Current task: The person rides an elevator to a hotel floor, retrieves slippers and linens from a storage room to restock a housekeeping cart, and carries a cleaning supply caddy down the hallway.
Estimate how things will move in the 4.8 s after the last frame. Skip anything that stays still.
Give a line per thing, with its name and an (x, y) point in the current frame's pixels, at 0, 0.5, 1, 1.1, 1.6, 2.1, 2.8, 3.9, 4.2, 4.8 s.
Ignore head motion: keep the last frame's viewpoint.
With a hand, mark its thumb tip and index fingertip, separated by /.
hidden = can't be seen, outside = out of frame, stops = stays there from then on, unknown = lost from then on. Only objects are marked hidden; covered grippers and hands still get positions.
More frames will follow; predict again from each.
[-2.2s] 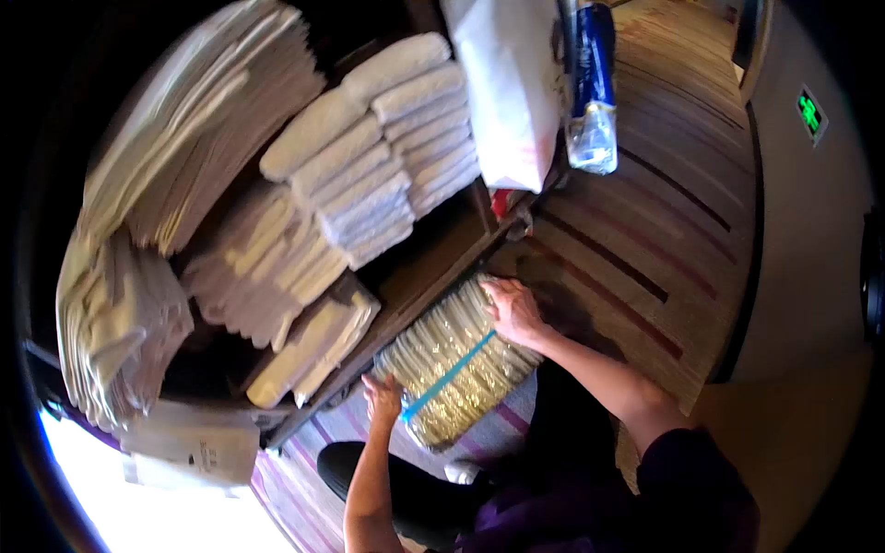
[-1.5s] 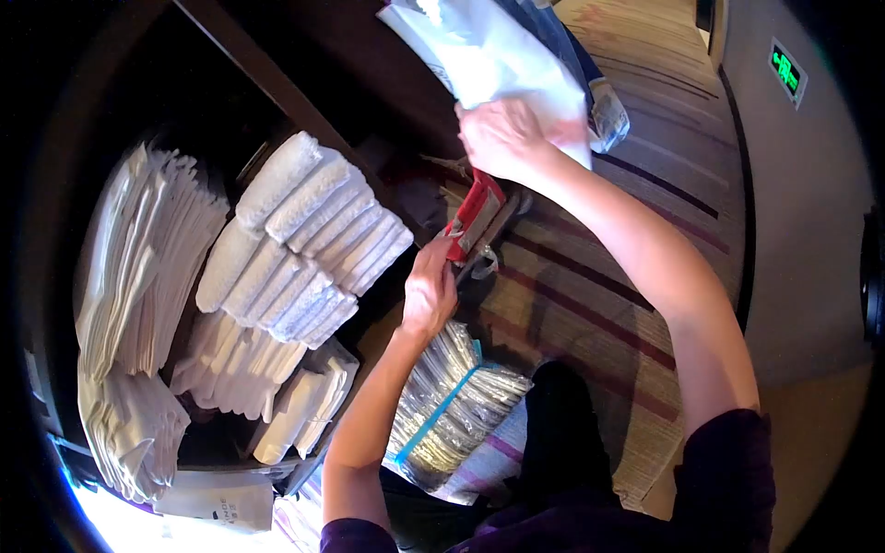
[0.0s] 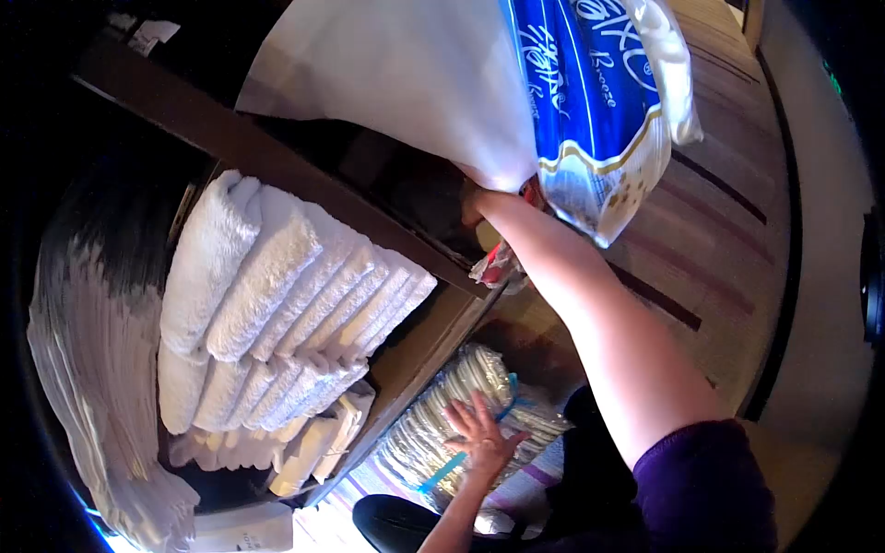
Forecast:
unwrapped white slippers: hidden hidden hidden hidden (487, 255) (480, 255) (506, 501) (446, 450) (430, 341) (427, 303)
blue plastic strap: (449, 467) (449, 467) (449, 467) (449, 467) (449, 467) (449, 467) (449, 467) (449, 467) (449, 467) (478, 445)
left hand: (530, 437)/(472, 396) (515, 425)/(464, 384) (512, 418)/(466, 380) (515, 418)/(470, 381) (512, 413)/(469, 381) (510, 414)/(467, 381) (400, 477)/(412, 439) (412, 448)/(407, 429) (427, 354)/(430, 346) (483, 453)/(467, 436)
right hand: (458, 210)/(460, 200) (475, 241)/(477, 236) (442, 219)/(446, 211) (442, 218)/(446, 210) (444, 223)/(447, 215) (437, 201)/(440, 194) (513, 540)/(508, 510) (477, 503)/(495, 454) (444, 362)/(452, 340) (531, 457)/(537, 419)

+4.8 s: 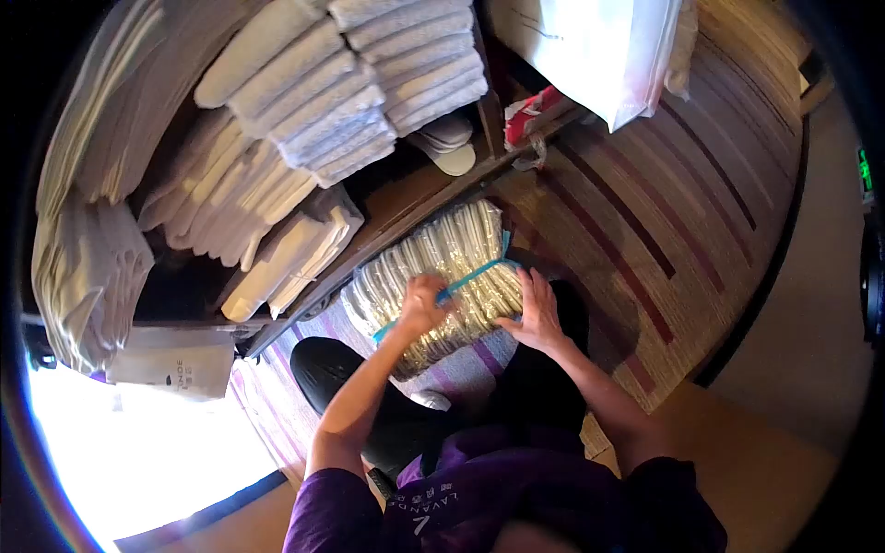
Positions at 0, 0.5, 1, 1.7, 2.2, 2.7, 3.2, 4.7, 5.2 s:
blue plastic strap: (456, 286) (468, 280) (482, 278) (512, 267) (437, 308) (452, 298) (461, 293) (477, 276) (477, 276)
left hand: (454, 305)/(443, 284) (448, 299)/(440, 292) (480, 285)/(481, 269) (505, 262)/(505, 261) (497, 274)/(508, 265) (506, 270)/(510, 270) (508, 273)/(507, 269) (465, 320)/(449, 261) (456, 314)/(458, 280)
right hand: (503, 317)/(520, 274) (528, 304)/(529, 305) (509, 256)/(511, 260) (519, 256)/(516, 257) (523, 267)/(529, 262) (525, 268)/(531, 268) (529, 273)/(533, 273) (492, 313)/(513, 248) (492, 324)/(514, 250)

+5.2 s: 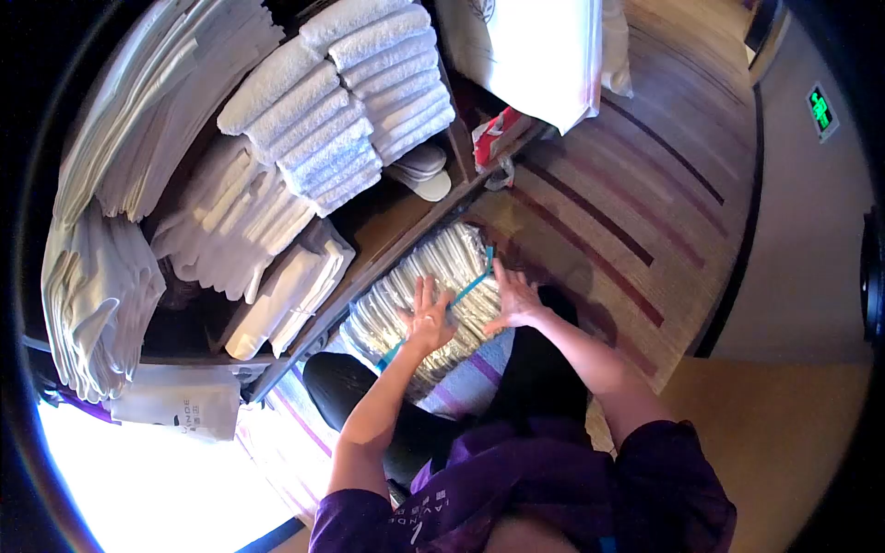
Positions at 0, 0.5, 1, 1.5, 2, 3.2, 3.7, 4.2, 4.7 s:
bundle of wrapped slippers with blue strap: (426, 304) (427, 301) (435, 302) (440, 301) (451, 296) (448, 302) (455, 305) (447, 299) (452, 285)
blue plastic strap: (466, 292) (421, 335) (418, 326) (423, 327) (428, 328) (437, 321) (454, 329) (458, 323) (461, 312)
left hand: (452, 327)/(451, 295) (478, 293)/(466, 274) (497, 267)/(486, 262) (495, 277)/(488, 271) (487, 278)/(484, 273) (474, 294)/(471, 298) (461, 307)/(463, 319) (459, 314)/(455, 293) (457, 315)/(458, 301)
right hand: (488, 331)/(498, 261) (485, 307)/(503, 273) (501, 269)/(496, 260) (481, 265)/(483, 267) (496, 261)/(487, 260) (489, 322)/(511, 284) (483, 326)/(507, 283) (490, 326)/(504, 263) (496, 308)/(508, 249)

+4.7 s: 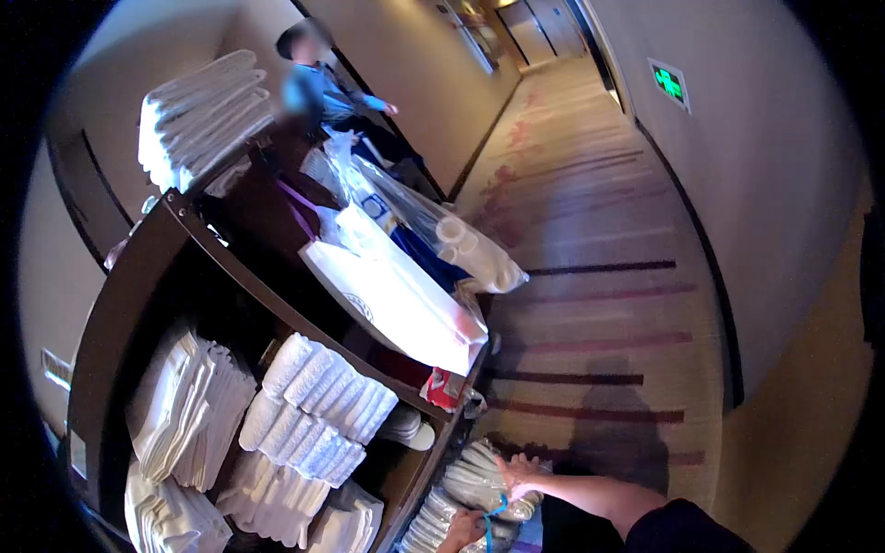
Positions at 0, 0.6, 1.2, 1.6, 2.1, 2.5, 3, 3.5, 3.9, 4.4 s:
thick stack of wrapped slippers: hidden (516, 487) (497, 475) (458, 483) (442, 460) (411, 393) (431, 354) (405, 348) (395, 356) (399, 360)
left hand: (484, 523)/(482, 512) (502, 503)/(505, 496) (484, 497)/(473, 484) (444, 516)/(470, 496) (448, 503)/(461, 491) (414, 419)/(409, 400) (394, 346)/(418, 345) (372, 341)/(404, 331) (462, 421)/(429, 400) (457, 541)/(456, 536)
right hand: (508, 507)/(498, 459) (509, 494)/(521, 467) (529, 508)/(530, 463) (499, 517)/(495, 459) (479, 482)/(475, 427) (442, 394)/(431, 362) (437, 323)/(442, 323) (392, 336)/(406, 334) (382, 347)/(404, 328) (397, 353)/(403, 356)

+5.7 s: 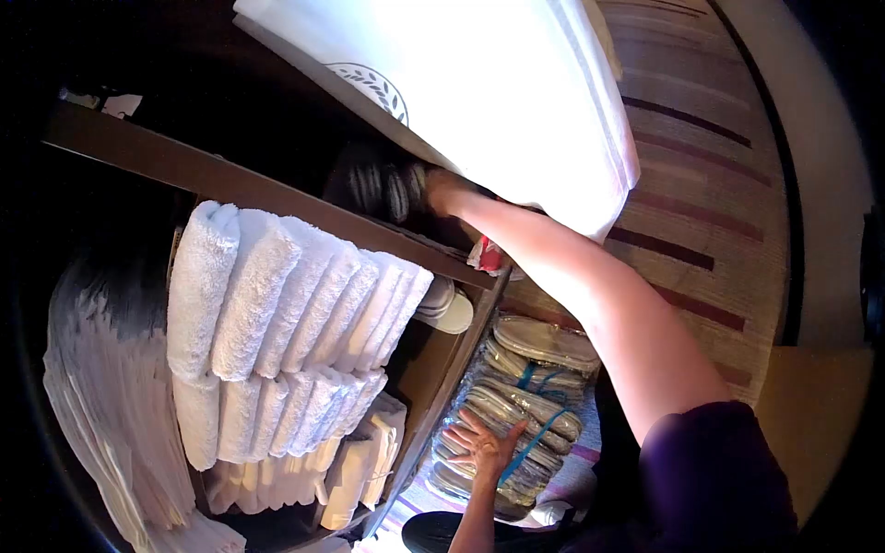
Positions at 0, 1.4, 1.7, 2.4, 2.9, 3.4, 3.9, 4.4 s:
stack of wrapped slippers: (526, 412) (526, 412) (526, 412) (490, 458) (502, 446) (532, 366) (508, 157) (366, 176)
left hand: (526, 428)/(456, 417) (516, 434)/(457, 421) (493, 454)/(436, 449) (512, 474)/(447, 468) (513, 466)/(451, 465) (515, 468)/(451, 466) (516, 469)/(453, 465) (519, 468)/(457, 462)
right hand: (427, 194)/(433, 186) (550, 349)/(541, 339) (530, 408)/(541, 385) (503, 484)/(503, 416) (522, 475)/(510, 428) (606, 412)/(551, 315) (545, 199)/(522, 99) (386, 197)/(385, 168)

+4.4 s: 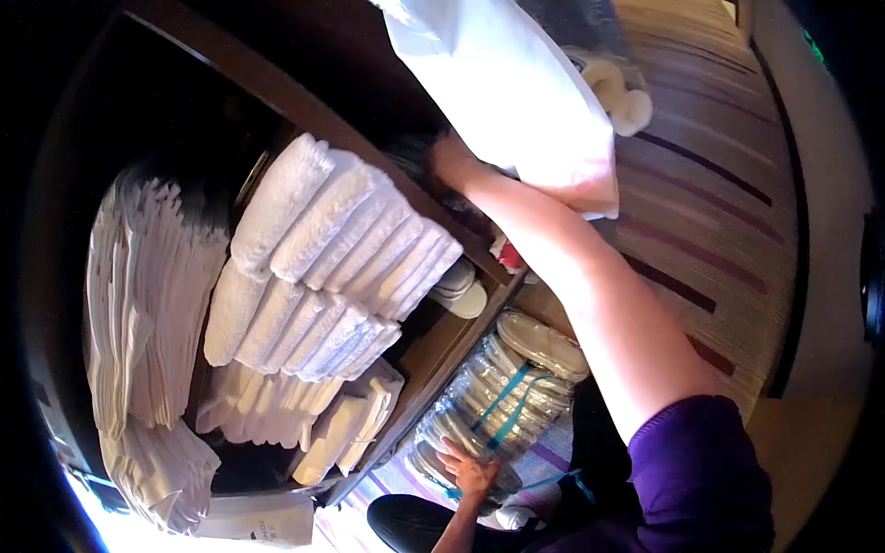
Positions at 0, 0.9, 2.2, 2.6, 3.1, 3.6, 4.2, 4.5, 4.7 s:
stack of wrapped slippers: (470, 449) (458, 456) (547, 306) (500, 196) (449, 173) (425, 158) hidden hidden hidden
small stack of wrapped slippers: (445, 473) (431, 478) (470, 440) (469, 449) (451, 457) (443, 457) (372, 480) (412, 470) (429, 448)
single wrapped pair of slippers: (542, 344) (542, 344) (542, 344) (542, 344) (542, 344) (542, 344) (543, 344) (553, 351) (543, 389)
blue plastic strap: (553, 480) (553, 480) (553, 480) (553, 480) (553, 480) (553, 480) (445, 511) (468, 511) (494, 480)
left hand: (497, 461)/(440, 441) (476, 456)/(425, 451) (482, 452)/(458, 444) (480, 456)/(454, 450) (456, 467)/(433, 462) (447, 468)/(424, 463) (354, 490)/(352, 479) (377, 479)/(386, 466) (418, 459)/(411, 444)
right hand: (433, 181)/(436, 156) (474, 459)/(473, 435) (566, 344)/(602, 258) (527, 238)/(549, 160) (437, 154)/(450, 139) (436, 156)/(417, 135) (571, 362)/(581, 338) (576, 359)/(578, 360) (594, 410)/(582, 396)

